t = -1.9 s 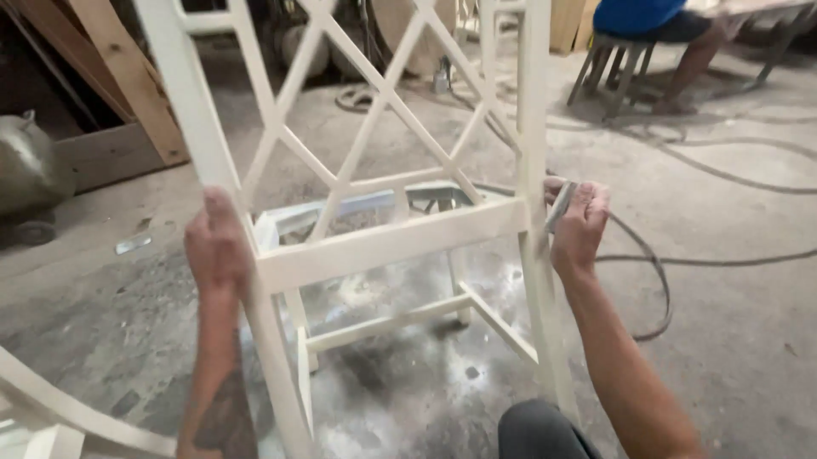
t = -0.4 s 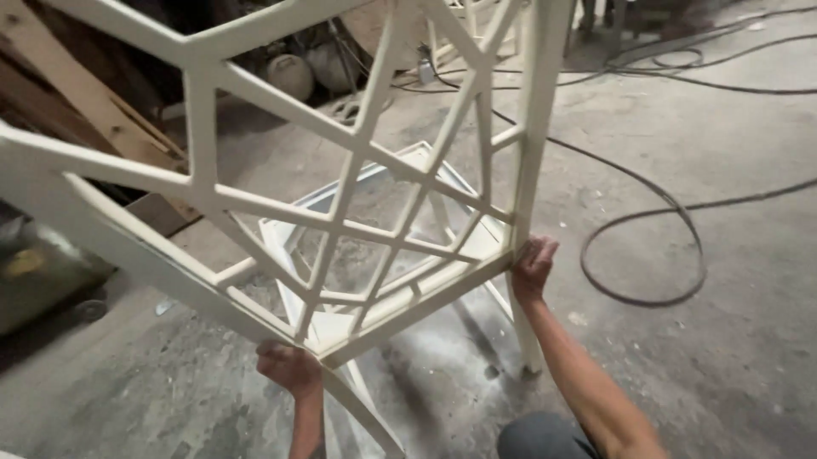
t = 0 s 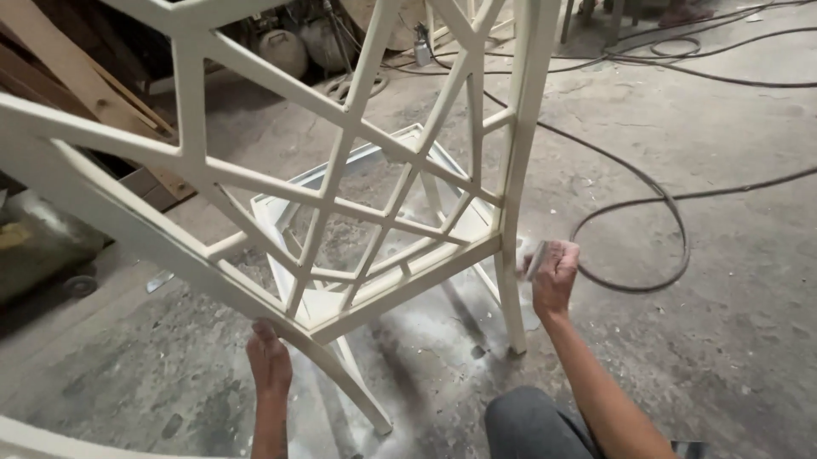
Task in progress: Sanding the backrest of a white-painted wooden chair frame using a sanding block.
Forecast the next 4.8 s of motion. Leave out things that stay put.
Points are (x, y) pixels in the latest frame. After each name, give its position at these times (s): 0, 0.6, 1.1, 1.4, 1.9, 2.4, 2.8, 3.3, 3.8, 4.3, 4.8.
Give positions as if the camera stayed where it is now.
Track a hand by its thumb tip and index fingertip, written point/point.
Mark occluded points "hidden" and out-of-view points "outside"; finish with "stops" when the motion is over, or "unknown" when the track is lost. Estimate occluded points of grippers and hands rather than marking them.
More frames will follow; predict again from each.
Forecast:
white lattice-back wooden chair frame: (357, 217) (326, 187) stops
small gray sanding block: (536, 260) (464, 286) (466, 281) (471, 278) (550, 103) (532, 84) (548, 99) (521, 93) (539, 161) (524, 112) (514, 190)
left hand: (255, 323)/(284, 336) (415, 301)/(398, 267) (441, 276)/(447, 272) (446, 271)/(449, 258) (429, 266)/(423, 247) (444, 265)/(440, 244) (437, 267)/(439, 251) (435, 268)/(436, 253) (434, 269)/(437, 254) (444, 273)/(446, 256) (485, 240)/(480, 212)
right hand: (557, 240)/(550, 249) (459, 299)/(463, 274) (462, 288)/(469, 299) (473, 284)/(482, 303) (552, 108)/(554, 125) (531, 93)/(541, 104) (545, 112)/(539, 95) (524, 109)/(510, 89) (539, 165)/(546, 171) (519, 160)/(525, 173) (535, 175)/(506, 181)

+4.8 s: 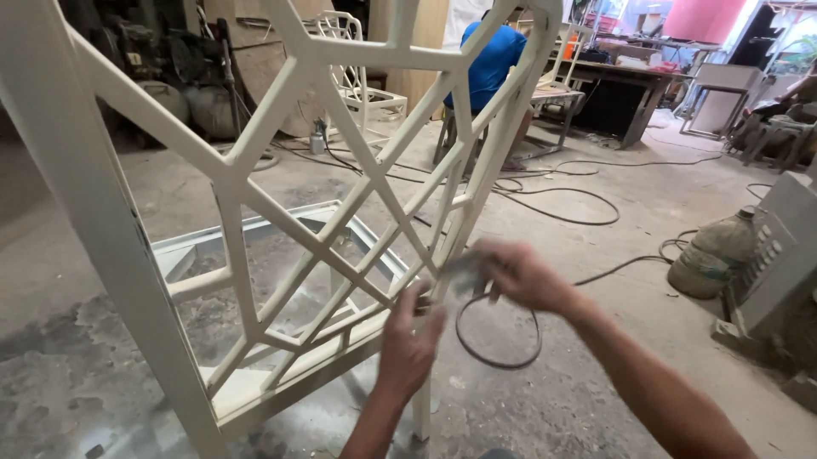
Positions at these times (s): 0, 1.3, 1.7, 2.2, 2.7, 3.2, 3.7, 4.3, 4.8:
small gray sanding block: (465, 270) (491, 126) (486, 189) (454, 279) (539, 77) (519, 62) (521, 71) (508, 141) (474, 118)
left hand: (443, 309)/(434, 286) (424, 284)/(410, 257) (430, 278)/(419, 254) (436, 276)/(449, 277) (397, 260)/(375, 229) (393, 261)/(365, 228) (393, 262)/(366, 229) (387, 261)/(367, 225) (396, 262)/(374, 223)
right hand: (480, 260)/(459, 263) (493, 100)/(497, 126) (491, 184)/(493, 211) (449, 299)/(464, 279) (541, 82)/(551, 65) (526, 62)/(524, 77) (518, 67)/(523, 80) (505, 143)/(511, 150) (466, 122)/(468, 127)

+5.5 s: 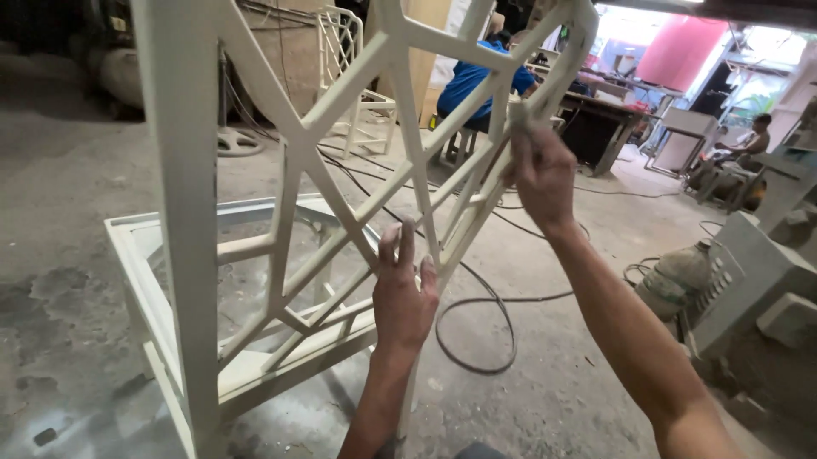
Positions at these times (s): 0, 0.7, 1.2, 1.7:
small gray sanding block: (520, 128) (532, 127) (438, 207) (435, 263)
right hand: (509, 134)/(504, 138) (529, 150)/(528, 163) (436, 211)/(428, 218) (443, 268)/(452, 282)

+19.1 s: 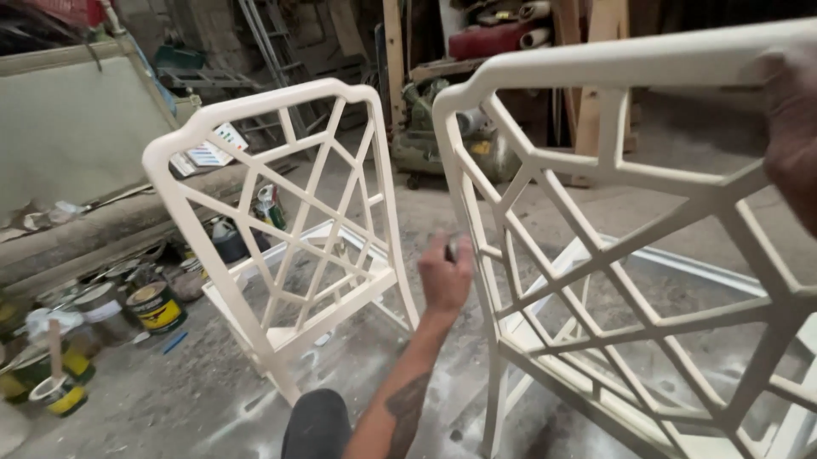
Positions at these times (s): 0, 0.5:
small gray sanding block: (452, 250) (461, 132)
left hand: (462, 228)/(462, 243) (442, 107)/(452, 93)

